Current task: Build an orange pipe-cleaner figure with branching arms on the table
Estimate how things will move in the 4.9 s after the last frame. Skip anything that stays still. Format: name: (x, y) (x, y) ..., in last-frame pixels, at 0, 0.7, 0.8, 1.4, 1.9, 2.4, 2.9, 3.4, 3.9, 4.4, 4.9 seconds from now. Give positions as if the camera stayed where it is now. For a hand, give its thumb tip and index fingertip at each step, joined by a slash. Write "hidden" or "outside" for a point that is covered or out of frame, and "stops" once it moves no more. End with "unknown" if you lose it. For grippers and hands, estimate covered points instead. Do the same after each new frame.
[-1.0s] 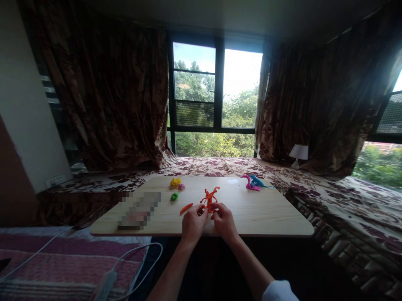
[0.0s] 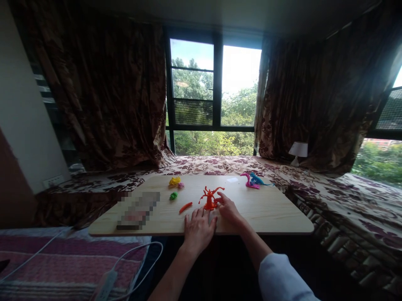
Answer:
left hand: (215, 217)/(212, 210) (209, 217)/(205, 209) (207, 219)/(204, 211) (210, 208)/(209, 207) (209, 206)/(209, 207) (207, 206)/(208, 207) (206, 207)/(209, 210) (209, 215)/(214, 215) (210, 216)/(215, 214) (209, 217)/(215, 214) (208, 219)/(215, 214)
right hand: (220, 205)/(217, 192) (227, 210)/(221, 207) (231, 212)/(224, 210) (233, 213)/(225, 211) (215, 208)/(213, 206) (217, 210)/(215, 211) (219, 213)/(216, 212) (222, 214)/(220, 212) (224, 212)/(223, 213) (234, 215)/(230, 214) (232, 236)/(228, 217)

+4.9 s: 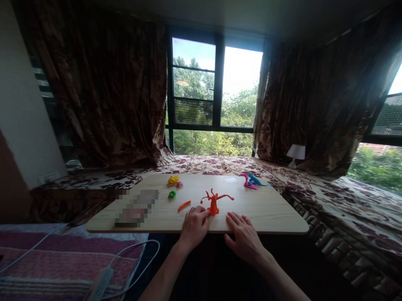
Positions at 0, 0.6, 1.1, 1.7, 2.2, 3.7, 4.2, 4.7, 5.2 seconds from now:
left hand: (207, 218)/(214, 213) (207, 219)/(213, 215) (206, 219)/(211, 215) (209, 217)/(213, 214) (204, 217)/(208, 215) (210, 204)/(210, 204) (212, 196)/(213, 197) stops
right hand: (230, 235)/(227, 216) (241, 239)/(232, 216) (242, 242)/(231, 219) (239, 249)/(229, 224) (243, 246)/(228, 225) (225, 200)/(218, 197) (219, 199)/(215, 197) stops

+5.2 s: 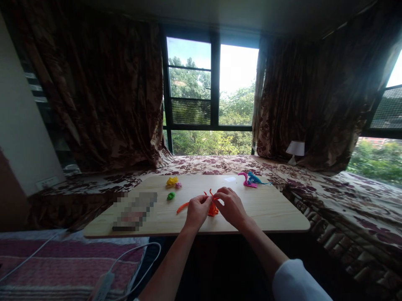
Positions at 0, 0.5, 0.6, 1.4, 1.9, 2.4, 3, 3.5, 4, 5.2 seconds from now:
left hand: (213, 197)/(214, 200) (211, 197)/(214, 201) (210, 198)/(214, 201) (214, 200)/(216, 198) (211, 200)/(212, 198) (208, 206)/(209, 205) (208, 208)/(209, 207) (207, 208)/(208, 208) (207, 209)/(208, 208) (213, 201)/(215, 203)

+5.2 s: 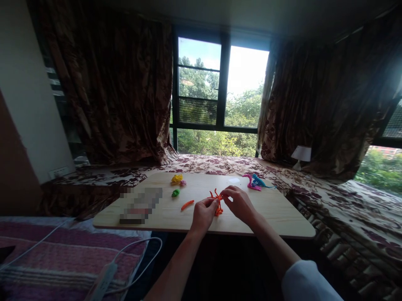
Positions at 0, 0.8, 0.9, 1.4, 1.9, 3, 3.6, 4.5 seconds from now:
orange branching figure: (219, 202) (219, 203) (219, 203) (219, 202) (218, 202) (212, 195) stops
left hand: (220, 200)/(221, 203) (221, 198)/(222, 203) (221, 198)/(222, 203) (222, 198)/(222, 203) (213, 206)/(214, 205) (212, 198)/(213, 197) (212, 198)/(210, 200) (210, 194)/(209, 191)
right hand: (225, 196)/(221, 197) (225, 198)/(220, 201) (226, 200)/(220, 202) (229, 198)/(220, 198) (250, 203)/(241, 199) (256, 210)/(249, 207) (231, 198)/(229, 190) (214, 193)/(214, 193)

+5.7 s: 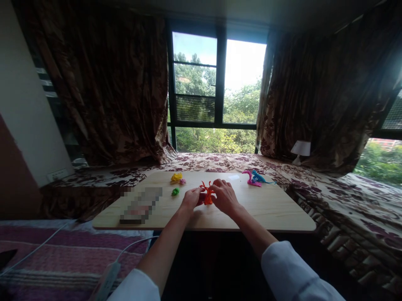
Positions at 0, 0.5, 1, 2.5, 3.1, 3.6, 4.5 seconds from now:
left hand: (204, 188)/(207, 190) (206, 191)/(207, 190) (212, 194)/(210, 195) stops
right hand: (213, 195)/(209, 191) (210, 191)/(208, 192) (214, 188)/(210, 188) (216, 191)/(212, 192) (216, 186)/(213, 186) (217, 188)/(213, 190) (216, 192)/(214, 193)

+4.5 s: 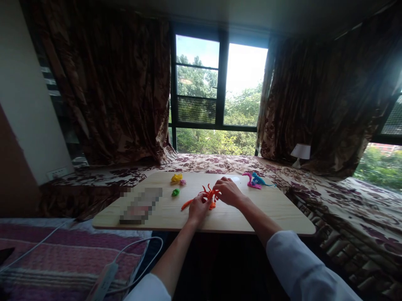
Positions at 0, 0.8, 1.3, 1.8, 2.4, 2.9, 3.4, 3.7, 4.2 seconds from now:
short orange strip: (187, 204) (187, 204) (187, 204) (187, 203) (209, 221) (198, 209) (188, 199) (188, 201) (187, 204)
left hand: (213, 196)/(211, 198) (214, 196)/(213, 195) (207, 205)/(205, 201) (190, 203)/(188, 205) (218, 222)/(219, 222) (217, 226)/(217, 227) (194, 200)/(193, 200) (191, 200)/(191, 198) (217, 213)/(216, 206)
right hand: (217, 193)/(214, 194) (241, 195)/(235, 189) (249, 202)/(245, 198) (247, 203)/(244, 201) (223, 226)/(218, 224) (219, 229)/(217, 228) (248, 209)/(244, 209) (246, 208)/(242, 207) (245, 214)/(240, 209)

